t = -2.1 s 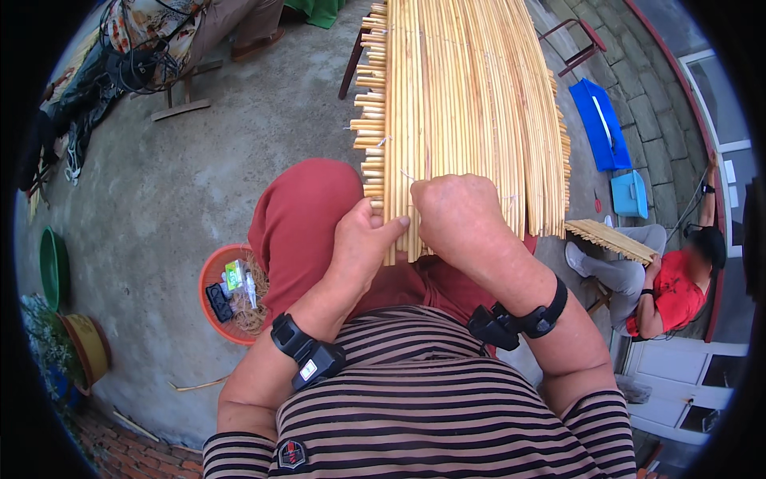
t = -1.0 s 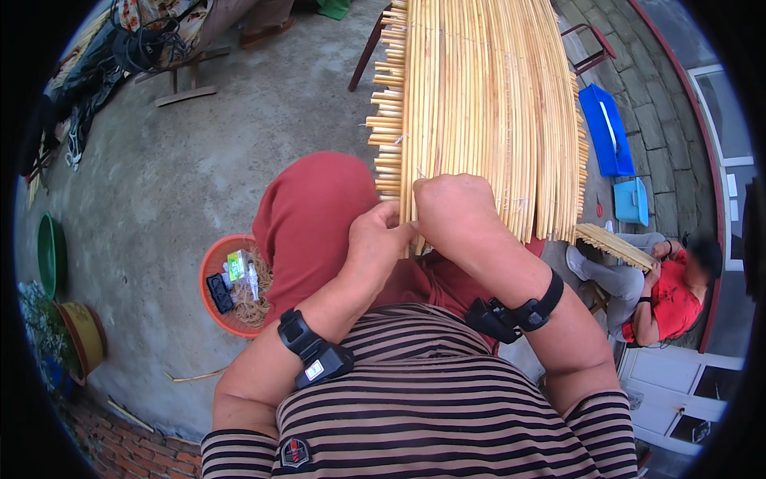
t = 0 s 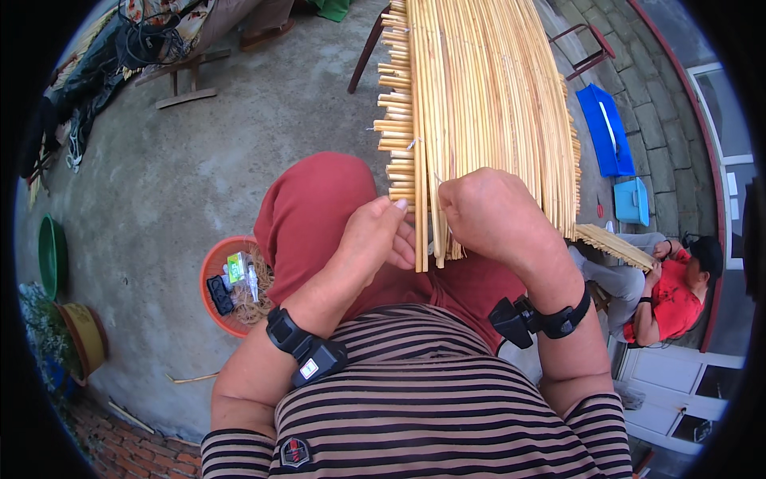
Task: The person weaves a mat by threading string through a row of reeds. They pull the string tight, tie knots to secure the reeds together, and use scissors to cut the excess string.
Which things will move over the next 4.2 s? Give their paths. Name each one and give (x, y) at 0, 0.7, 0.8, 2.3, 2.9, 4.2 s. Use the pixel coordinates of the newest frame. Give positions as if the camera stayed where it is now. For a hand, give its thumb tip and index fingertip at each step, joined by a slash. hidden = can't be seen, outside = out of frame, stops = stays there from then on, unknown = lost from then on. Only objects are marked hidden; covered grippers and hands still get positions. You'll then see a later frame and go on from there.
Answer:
woven reed mat: (481, 96) (479, 93) (478, 91) (491, 111) (496, 123) (493, 126)
white string with needle: (439, 183) hidden hidden (429, 233) (441, 230) (454, 217)
left hand: (405, 200)/(414, 218) (403, 201)/(415, 215) (402, 202)/(415, 214) (398, 213)/(394, 219) (402, 211)/(403, 212) (456, 242)/(440, 235)
right hand: (454, 200)/(461, 208) (442, 206)/(450, 196) (441, 205)/(449, 193) (433, 212)/(412, 214) (472, 217)/(452, 221) (469, 214)/(447, 211)

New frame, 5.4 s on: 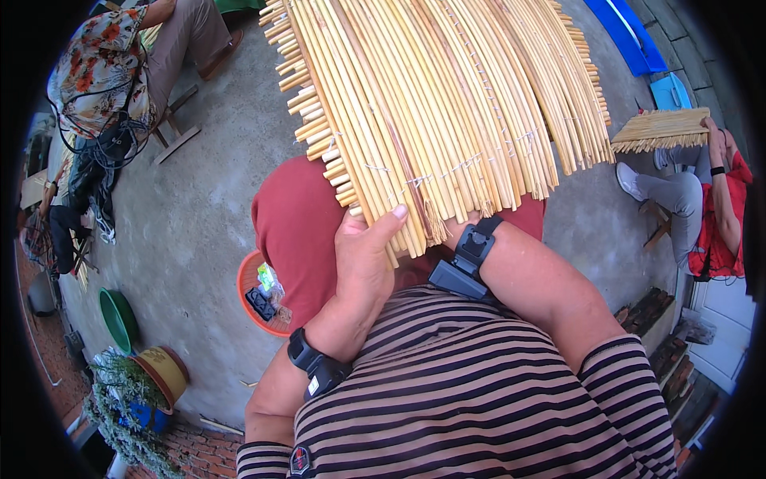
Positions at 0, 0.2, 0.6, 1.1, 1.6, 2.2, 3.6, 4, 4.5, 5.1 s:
woven reed mat: (429, 69) (430, 59) (426, 41) (446, 33) (441, 35) (448, 33) (452, 40) (453, 43) (457, 40) (463, 34)
left hand: (401, 210)/(391, 186) (399, 210)/(386, 186) (392, 209)/(381, 183) (335, 216)/(296, 171) (388, 226)/(405, 198) (390, 228)/(412, 197) (370, 190)/(299, 138) (367, 182)/(314, 124) stops
right hand: (421, 162)/(394, 159) (423, 162)/(397, 157) (440, 176)/(413, 167) (458, 171)/(431, 155) (456, 185)/(432, 168) (442, 187)/(422, 169) (502, 196)/(482, 170) (488, 195)/(475, 170) stops

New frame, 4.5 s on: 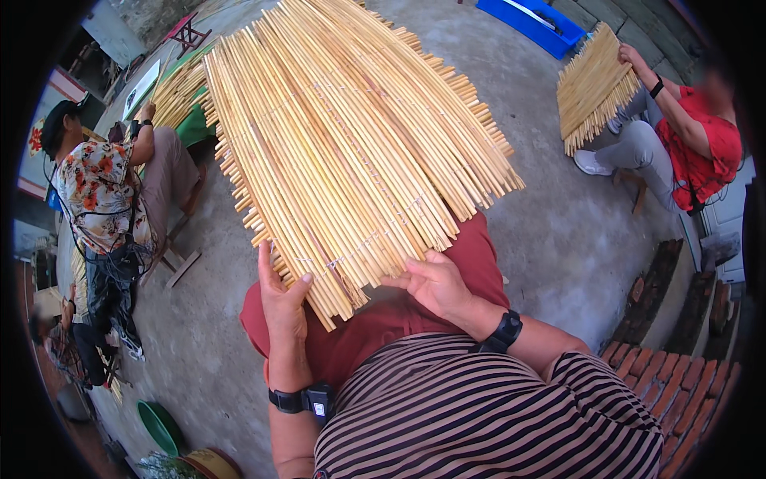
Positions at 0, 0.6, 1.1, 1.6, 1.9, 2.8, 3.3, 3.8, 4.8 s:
left hand: (309, 277)/(269, 243) (311, 277)/(272, 242) (308, 276)/(270, 240) (307, 275)/(262, 244) (289, 287)/(244, 266) (275, 260)/(272, 234) (280, 264)/(272, 237) (277, 264)/(270, 240) (321, 295)/(321, 281)
right hand: (411, 258)/(393, 241) (410, 259)/(394, 240) (399, 251)/(386, 228) (423, 249)/(385, 234) (427, 270)/(386, 264) (408, 251)/(389, 230) (420, 264)/(395, 243) (352, 264)/(337, 255) (337, 283)/(323, 285)

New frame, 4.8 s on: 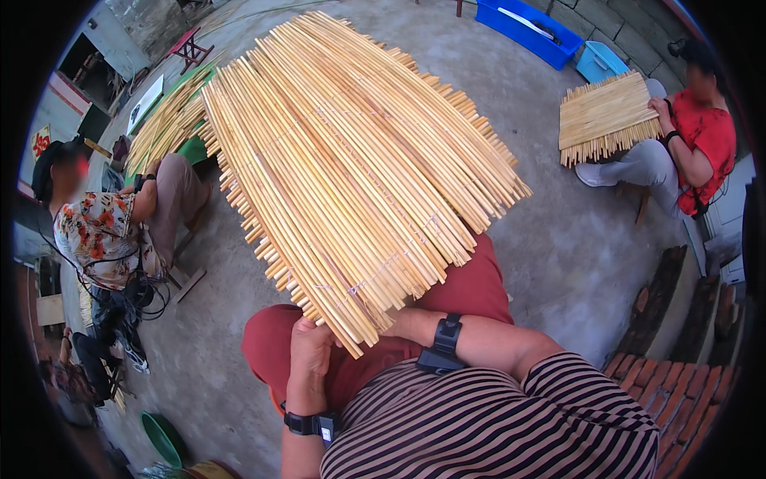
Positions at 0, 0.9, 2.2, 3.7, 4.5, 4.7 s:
woven reed mat: (345, 165) (344, 169) (342, 167) (343, 178) (331, 183) (329, 178)
left hand: (335, 317)/(334, 303) (333, 315)/(327, 298) (332, 306)/(329, 289) (357, 325)/(349, 295) (349, 321)/(345, 307) (348, 318)/(352, 312)
right hand: (350, 304)/(336, 306) (358, 297)/(344, 302) (382, 267)/(370, 270) unknown

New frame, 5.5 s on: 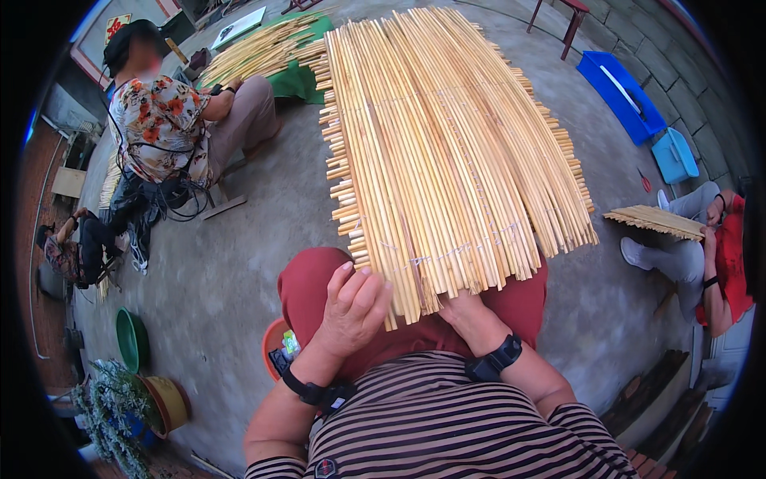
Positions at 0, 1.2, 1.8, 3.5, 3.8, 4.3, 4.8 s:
woven reed mat: (437, 156) (559, 195) (341, 105) (335, 155) (336, 155) (322, 155) (322, 153)
white string with needle: hidden hidden (317, 218) (326, 265) (329, 263) (325, 260) (333, 260)
left hand: (380, 298)/(390, 287) (540, 319)/(555, 309) (300, 233)/(283, 216) (309, 271)/(326, 268) stops
right hand: (441, 259)/(425, 246) (578, 257)/(558, 221) (337, 182)/(343, 180) (343, 257)/(352, 263) (344, 254)/(352, 260) (334, 250)/(343, 251) (349, 260)/(353, 258)

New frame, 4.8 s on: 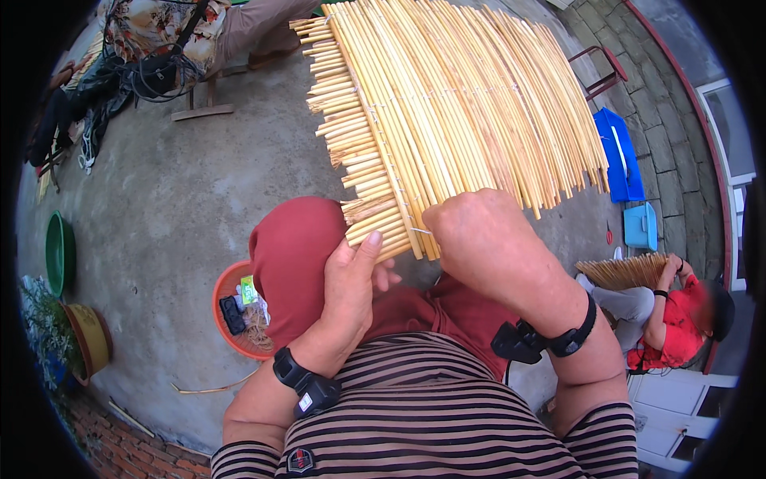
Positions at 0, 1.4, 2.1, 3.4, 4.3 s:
left hand: (375, 230)/(386, 233) (373, 230)/(385, 230) (373, 235)/(379, 239) (387, 238)/(394, 240) (389, 320)/(377, 296)
right hand: (447, 239)/(448, 238) (413, 280)/(429, 273) (413, 224)/(391, 234) (402, 215)/(397, 192) (408, 198)/(404, 167)

